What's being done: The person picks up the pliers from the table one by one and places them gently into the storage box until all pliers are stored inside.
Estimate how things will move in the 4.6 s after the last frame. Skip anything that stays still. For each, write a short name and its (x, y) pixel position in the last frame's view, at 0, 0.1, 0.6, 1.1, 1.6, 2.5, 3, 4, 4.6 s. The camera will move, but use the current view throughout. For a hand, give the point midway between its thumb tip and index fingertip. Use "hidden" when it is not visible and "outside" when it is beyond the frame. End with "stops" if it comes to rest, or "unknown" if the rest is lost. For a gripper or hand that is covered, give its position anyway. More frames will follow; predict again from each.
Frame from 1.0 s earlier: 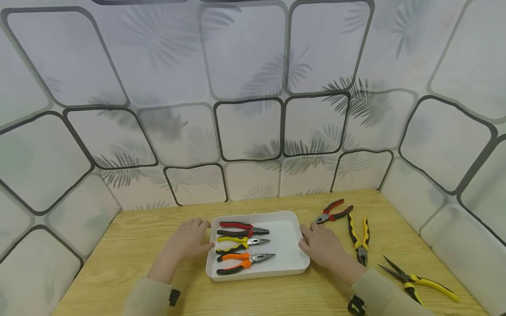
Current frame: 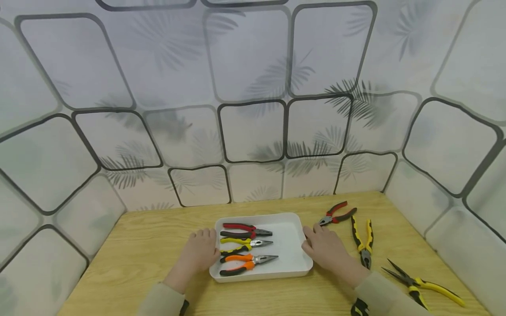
red and black combination pliers: (335, 216) (335, 216) (335, 216) (335, 216) (335, 216) (335, 216) (335, 216) (335, 216) (326, 220)
right hand: (307, 241) (307, 241) (307, 241) (308, 241) (307, 233) (321, 229) (323, 225) (331, 218) (332, 216)

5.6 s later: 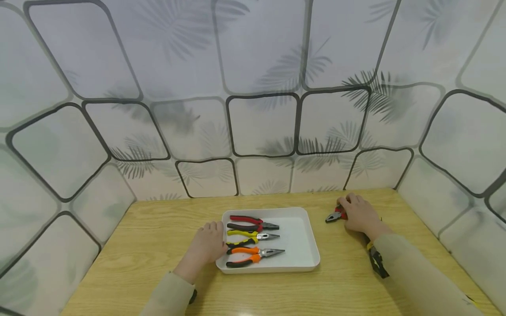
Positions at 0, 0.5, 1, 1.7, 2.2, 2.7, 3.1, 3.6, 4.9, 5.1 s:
red and black combination pliers: (340, 213) (340, 214) (355, 219) (357, 216) (356, 215) (356, 218) (355, 217) (349, 213) (337, 213) (335, 214)
right hand: (343, 212) (342, 212) (345, 215) (346, 215) (345, 215) (343, 214) (341, 213) (336, 211) (322, 211) (320, 211)

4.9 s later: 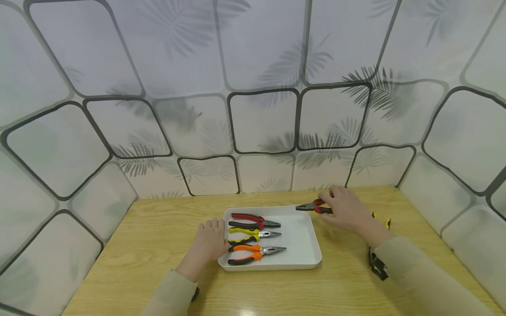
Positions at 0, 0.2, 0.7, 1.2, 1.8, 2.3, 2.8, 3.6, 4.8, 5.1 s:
red and black combination pliers: (319, 207) (317, 208) (311, 209) (304, 214) (296, 220) (291, 226) (286, 231) (281, 244) (279, 248) (278, 249)
right hand: (320, 206) (318, 207) (313, 209) (307, 214) (300, 220) (296, 226) (291, 231) (287, 243) (283, 245) (281, 243)

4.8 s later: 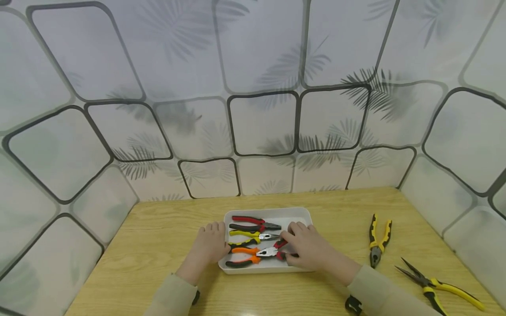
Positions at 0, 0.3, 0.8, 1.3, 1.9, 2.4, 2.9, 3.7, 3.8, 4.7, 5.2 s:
right hand: (283, 247) (282, 246) (282, 246) (284, 245) (290, 240) (295, 239) (301, 237) (311, 236) (312, 235) (325, 235) (334, 235)

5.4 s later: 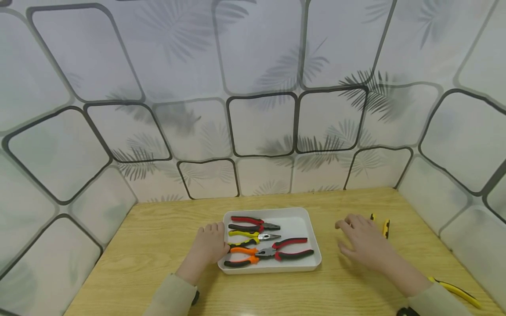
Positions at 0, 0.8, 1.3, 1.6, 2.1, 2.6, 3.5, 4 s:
right hand: (336, 235) (346, 239) (354, 242) (358, 243) (364, 246) (370, 248) (383, 254) (390, 259)

